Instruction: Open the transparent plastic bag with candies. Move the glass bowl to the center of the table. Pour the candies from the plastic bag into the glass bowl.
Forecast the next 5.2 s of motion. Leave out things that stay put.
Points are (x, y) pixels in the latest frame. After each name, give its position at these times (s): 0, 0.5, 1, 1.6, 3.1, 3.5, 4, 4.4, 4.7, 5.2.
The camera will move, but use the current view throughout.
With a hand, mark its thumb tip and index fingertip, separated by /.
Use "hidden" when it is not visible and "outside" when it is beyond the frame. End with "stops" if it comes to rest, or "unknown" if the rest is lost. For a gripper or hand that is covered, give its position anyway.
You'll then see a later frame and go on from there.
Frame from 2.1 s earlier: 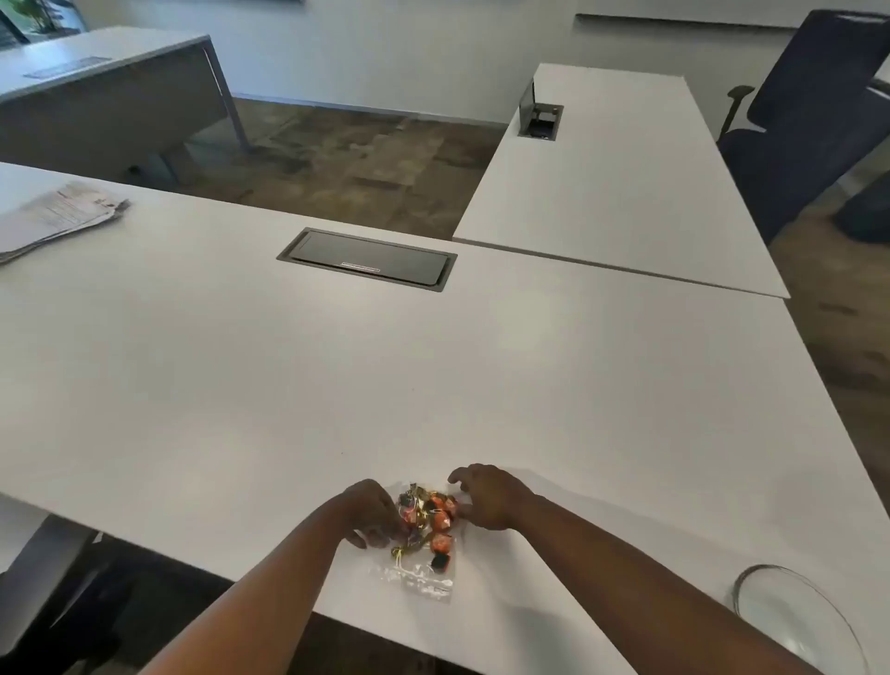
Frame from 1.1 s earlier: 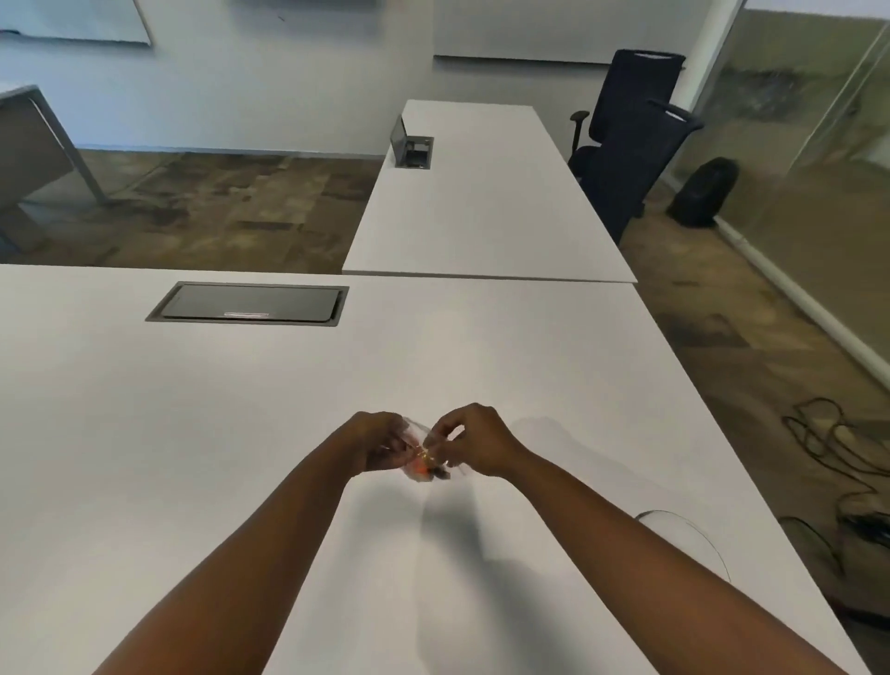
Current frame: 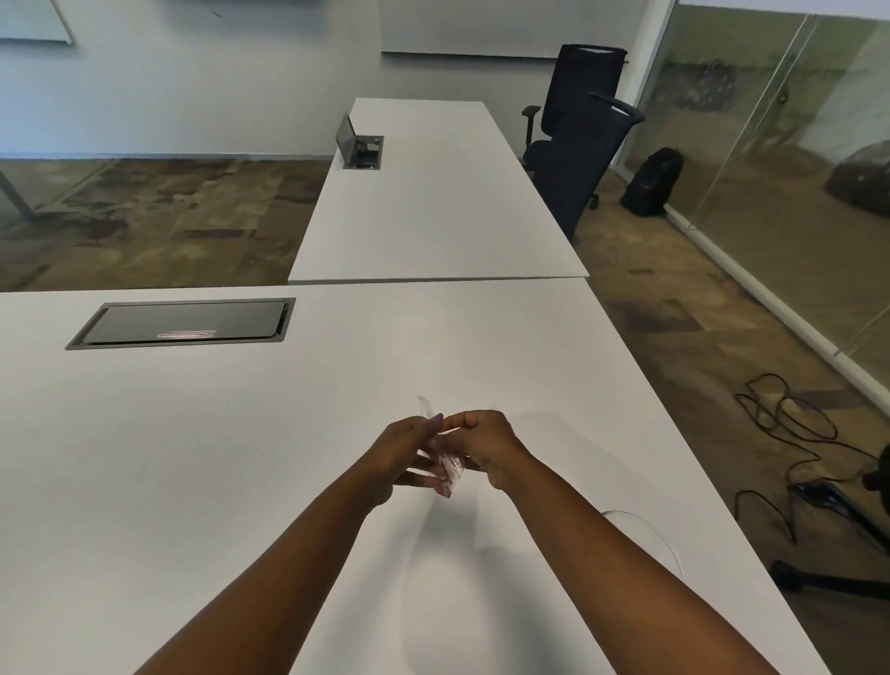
transparent plastic bag: (439, 457) (444, 452) (443, 443) (445, 441) (423, 453) (409, 436) (442, 401) (488, 413) (496, 445) (482, 459)
clear glass bowl: (640, 548) (640, 548) (640, 548) (640, 548) (538, 506) (488, 482) stops
bunch of orange and gold wrapped candies: (442, 477) (447, 472) (447, 466) (448, 451) (422, 454) (409, 437) (444, 403) (502, 422) (510, 447) (489, 478)
left hand: (446, 413)/(445, 441) (437, 415)/(444, 437) (434, 414)/(441, 431) (431, 418)/(437, 433) (405, 425)/(406, 438) (391, 409)/(390, 418) (422, 373)/(422, 386) (460, 392)/(465, 399) (462, 454)/(460, 430) (447, 470)/(447, 467)
right hand: (427, 445)/(436, 433) (434, 428)/(435, 430) (438, 425)/(432, 424) (443, 422)/(441, 424) (560, 494)/(551, 498) (511, 475)/(504, 484) (501, 412)/(498, 412) (494, 430)/(484, 416) (500, 464)/(500, 427) (507, 473)/(492, 440)

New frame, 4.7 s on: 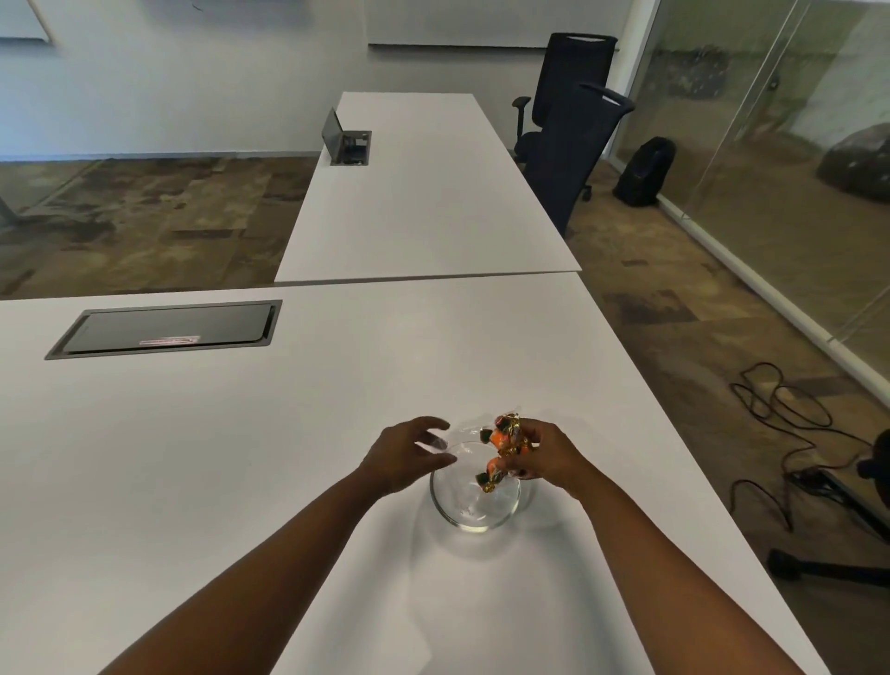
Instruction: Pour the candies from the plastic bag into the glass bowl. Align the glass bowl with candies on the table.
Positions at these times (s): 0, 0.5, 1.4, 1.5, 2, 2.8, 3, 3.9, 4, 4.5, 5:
transparent plastic bag: (487, 448) (473, 461) (474, 444) (476, 439) (384, 444) (394, 540) (394, 545) (393, 567) stops
clear glass bowl: (477, 487) (477, 487) (477, 487) (477, 487) (477, 487) (475, 486) (475, 487) (446, 436) (444, 426) (444, 367) (446, 362)
bunch of orange and gold wrapped candies: (501, 451) (480, 483) (466, 502) (466, 502) (466, 502) (467, 498) (468, 497) (441, 446) (439, 436) (439, 372) (440, 366)
left hand: (451, 460)/(449, 434) (437, 476)/(437, 473) (445, 474)/(437, 467) (456, 468)/(446, 440) (372, 452)/(376, 456) (374, 569)/(370, 569) (368, 566)/(363, 576) (403, 427)/(424, 439) (403, 418)/(424, 428) (407, 363)/(421, 371) (410, 358)/(425, 367)
right hand: (491, 468)/(491, 429) (498, 477)/(483, 443) (491, 447)/(480, 425) (487, 440)/(477, 422) (501, 416)/(504, 406) (509, 478)/(503, 479) (500, 474)/(503, 477) (488, 423)/(477, 426) (486, 410)/(477, 417) (480, 360)/(469, 359) (479, 358)/(469, 355)

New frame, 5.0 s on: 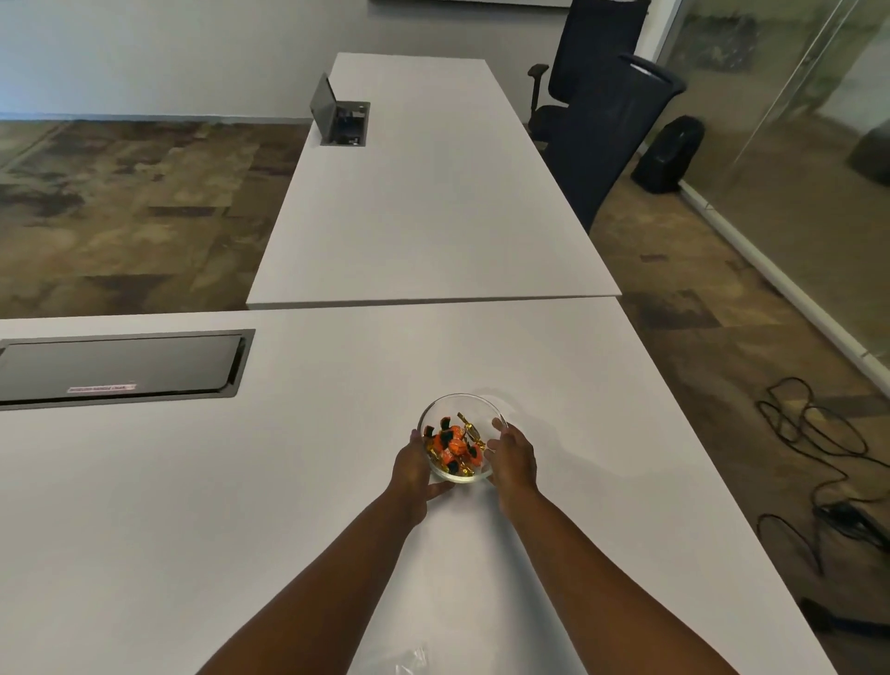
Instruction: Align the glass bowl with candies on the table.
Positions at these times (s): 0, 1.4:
left hand: (415, 433)/(433, 438) (400, 431)/(391, 435)
right hand: (505, 434)/(489, 423) (509, 428)/(510, 423)

